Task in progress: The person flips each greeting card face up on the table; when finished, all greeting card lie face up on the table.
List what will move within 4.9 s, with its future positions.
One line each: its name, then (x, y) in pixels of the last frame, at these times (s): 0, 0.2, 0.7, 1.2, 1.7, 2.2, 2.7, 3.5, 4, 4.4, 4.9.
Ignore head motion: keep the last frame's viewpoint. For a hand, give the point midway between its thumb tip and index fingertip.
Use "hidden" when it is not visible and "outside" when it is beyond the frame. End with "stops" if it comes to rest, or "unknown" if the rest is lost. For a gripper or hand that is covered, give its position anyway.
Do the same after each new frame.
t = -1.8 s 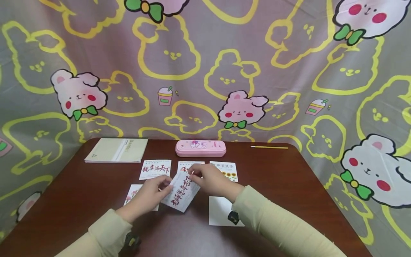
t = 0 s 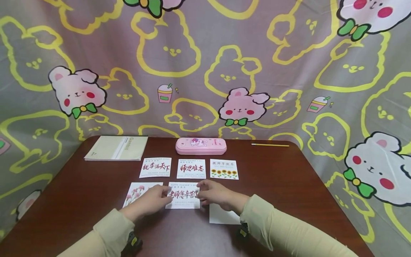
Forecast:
greeting card with plum blossoms: (225, 212) (225, 212) (225, 212) (225, 212) (225, 212) (227, 209) (229, 192) (220, 184) (220, 203) (223, 205) (219, 178)
left hand: (172, 196) (173, 198) (182, 196) (214, 208) (220, 225) (220, 225) (215, 198) (205, 180) (213, 184) (211, 190) (203, 177)
right hand: (196, 193) (196, 194) (209, 186) (238, 186) (242, 193) (238, 195) (241, 184) (233, 186) (230, 193) (226, 189) (234, 179)

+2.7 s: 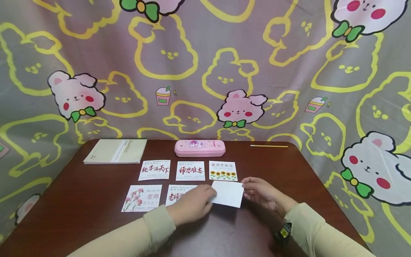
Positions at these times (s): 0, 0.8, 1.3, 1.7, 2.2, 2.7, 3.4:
greeting card with plum blossoms: (227, 193) (218, 185) (218, 205) (222, 206) (218, 179) (220, 188) (225, 199)
left hand: (214, 200) (203, 182) (211, 185) (209, 192) (202, 179) (205, 186) (211, 198)
right hand: (240, 185) (232, 188) (229, 194) (224, 190) (233, 180) (235, 188) (238, 198)

